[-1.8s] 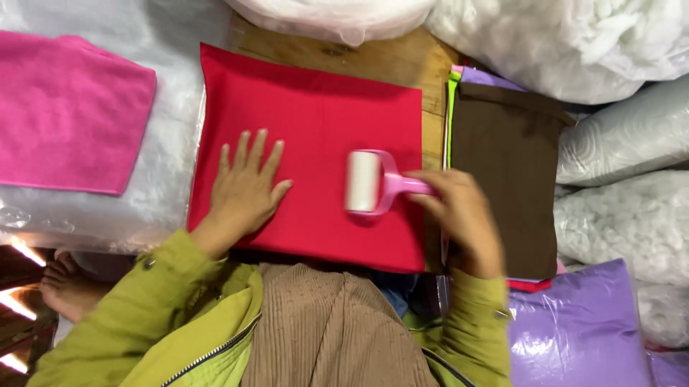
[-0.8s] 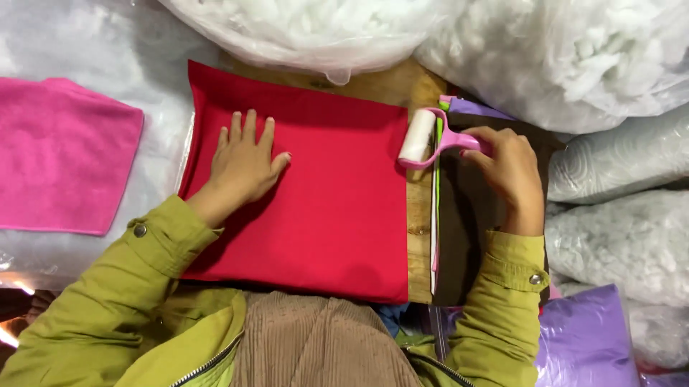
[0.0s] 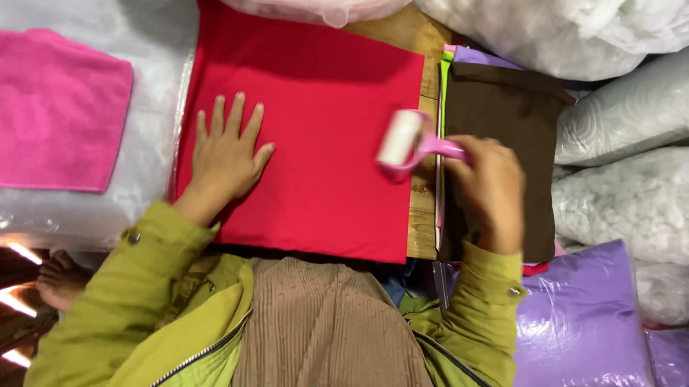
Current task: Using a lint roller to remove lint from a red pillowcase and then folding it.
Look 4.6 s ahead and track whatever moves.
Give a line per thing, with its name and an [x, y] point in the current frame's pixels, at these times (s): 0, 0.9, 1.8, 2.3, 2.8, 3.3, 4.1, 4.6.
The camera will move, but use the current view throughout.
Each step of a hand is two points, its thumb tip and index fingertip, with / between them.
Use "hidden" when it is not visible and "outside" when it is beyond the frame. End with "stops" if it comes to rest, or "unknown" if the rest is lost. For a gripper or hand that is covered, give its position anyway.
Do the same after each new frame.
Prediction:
pink lint roller: [423, 144] [441, 251] [434, 193] [402, 122] [379, 67] [479, 137] [481, 150] [481, 150]
red pillowcase: [301, 142] [295, 139] [293, 146] [295, 137] [297, 139] [302, 124] [319, 122] [322, 125]
left hand: [274, 146]/[261, 109] [260, 210]/[252, 174] [267, 180]/[251, 141] [287, 132]/[274, 96] [299, 102]/[290, 70] [321, 103]/[318, 73] [277, 214]/[287, 200] [294, 223]/[299, 214]
right hand: [441, 168]/[442, 144] [457, 264]/[456, 242] [446, 202]/[444, 179] [421, 140]/[419, 116] [402, 87]/[406, 66] [460, 166]/[479, 141] [405, 192]/[404, 191] [302, 229]/[300, 216]

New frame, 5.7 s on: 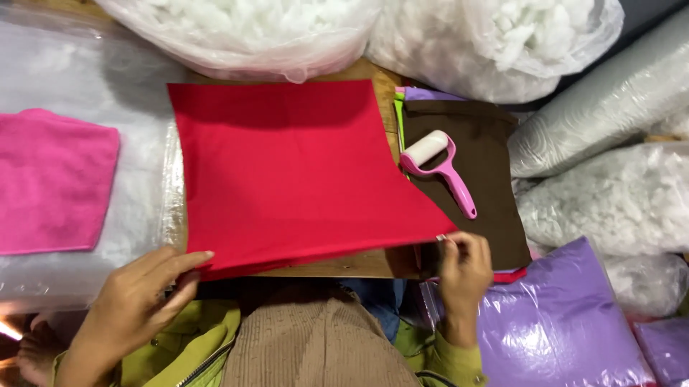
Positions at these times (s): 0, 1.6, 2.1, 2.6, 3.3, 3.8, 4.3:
red pillowcase: [296, 177] [295, 209] [297, 219] [303, 189] [303, 193] [300, 198] [321, 222]
left hand: [197, 282]/[209, 255] [128, 330]/[123, 301] [167, 278]/[178, 270] [193, 200]/[197, 195] [222, 219]/[226, 217] [231, 225]/[229, 212] [239, 241]/[245, 239]
right hand: [453, 241]/[448, 243] [537, 295]/[538, 300] [449, 276]/[448, 277] [449, 221]/[448, 224] [406, 228]/[410, 228] [413, 239]/[415, 241] [460, 247]/[439, 228]

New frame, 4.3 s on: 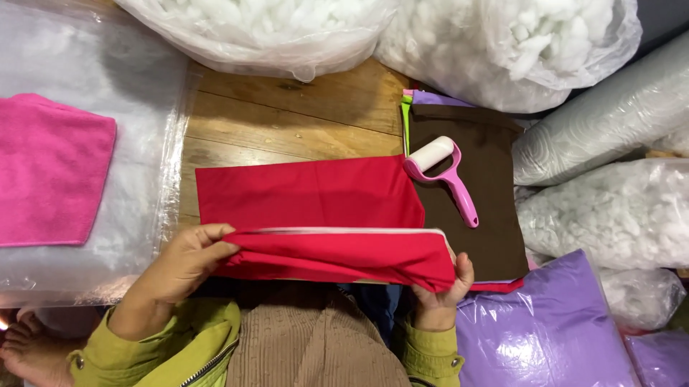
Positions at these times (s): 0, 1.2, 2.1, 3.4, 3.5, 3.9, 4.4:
red pillowcase: [321, 226] [311, 219] [317, 209] [302, 186] [301, 187] [300, 195] [317, 202]
left hand: [236, 243]/[241, 241] [263, 246]/[238, 240] [242, 230]/[247, 234] [242, 217]/[244, 222] [243, 211]/[245, 210] [250, 215]/[236, 175] [263, 228]/[253, 192]
right hand: [460, 257]/[440, 237] [413, 245]/[404, 250] [426, 218]/[417, 216] [376, 227]/[387, 204] [381, 233]/[378, 213] [402, 231]/[401, 230] [414, 236]/[401, 210]

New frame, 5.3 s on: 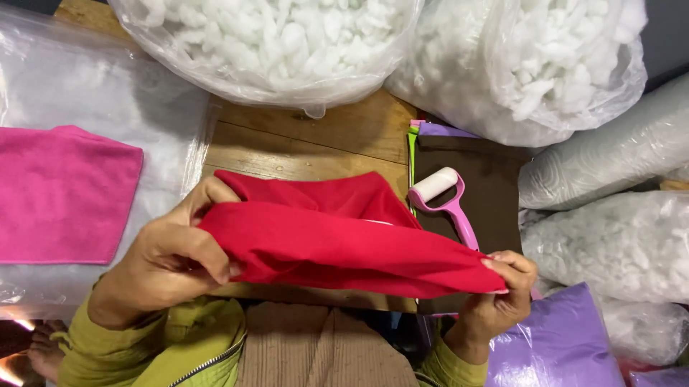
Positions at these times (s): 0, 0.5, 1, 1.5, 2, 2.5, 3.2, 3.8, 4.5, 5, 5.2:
red pillowcase: [336, 239] [314, 211] [344, 255] [341, 229] [350, 216] [330, 228] [343, 250] [323, 228] [332, 255] [341, 231] [335, 236]
left hand: [240, 267]/[228, 269] [253, 253]/[240, 230] [259, 235]/[255, 224] [237, 222]/[225, 202] [256, 196]/[269, 184] [258, 252]/[279, 240] [263, 235]/[254, 231] [258, 244]/[246, 215] [249, 217]/[254, 213] [259, 229]/[273, 211] [265, 244]/[286, 212]
right hand: [484, 263]/[476, 257] [383, 268]/[395, 237] [423, 252]/[416, 242] [441, 280]/[459, 270] [428, 254]/[439, 238] [392, 266]/[396, 260] [447, 299]/[457, 286] [390, 268]/[394, 245] [446, 260]/[438, 250] [403, 267]/[409, 233] [381, 271]/[396, 232]

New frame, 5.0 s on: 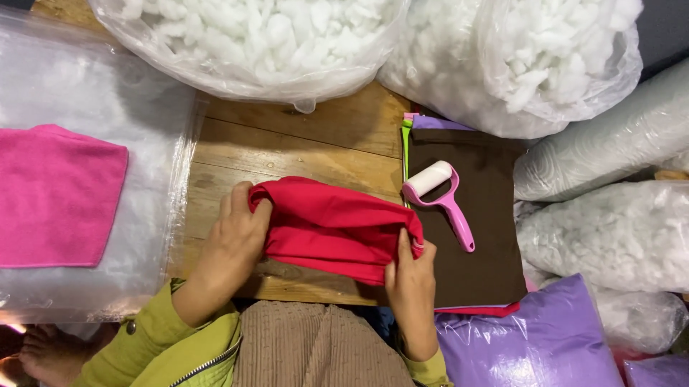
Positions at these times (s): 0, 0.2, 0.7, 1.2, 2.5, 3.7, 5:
red pillowcase: [334, 228] [328, 233] [327, 231] [337, 234] [324, 244] [354, 224] [319, 238]
left hand: [249, 228]/[263, 209] [256, 242]/[276, 210] [270, 217]/[292, 197] [265, 232]/[279, 214] [295, 207]/[305, 172] [288, 246]/[292, 219] [248, 250]/[261, 229]
right hand: [398, 263]/[403, 228] [375, 267]/[389, 227] [387, 222]/[381, 194] [413, 242]/[430, 210] [373, 227]/[378, 187] [407, 249]/[418, 224] [375, 251]/[382, 218]

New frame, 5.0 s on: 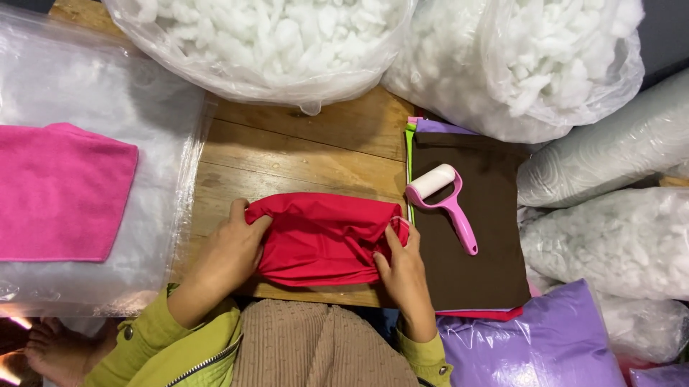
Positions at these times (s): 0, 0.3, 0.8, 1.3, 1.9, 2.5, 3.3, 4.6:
red pillowcase: [323, 239] [322, 241] [325, 249] [321, 244] [334, 241] [320, 255] [331, 240] [328, 239]
left hand: [252, 250]/[266, 229] [270, 245]/[271, 239] [242, 256]/[264, 238] [260, 248]/[279, 230] [253, 242]/[266, 216] [284, 220]/[286, 226] [242, 219]/[247, 199] [277, 208]/[287, 204]
right hand: [378, 253]/[386, 220] [374, 243]/[370, 233] [392, 259]/[379, 241] [383, 249]/[372, 230] [418, 259]/[411, 227] [370, 247]/[376, 208] [430, 244]/[446, 215] [384, 233]/[374, 216]

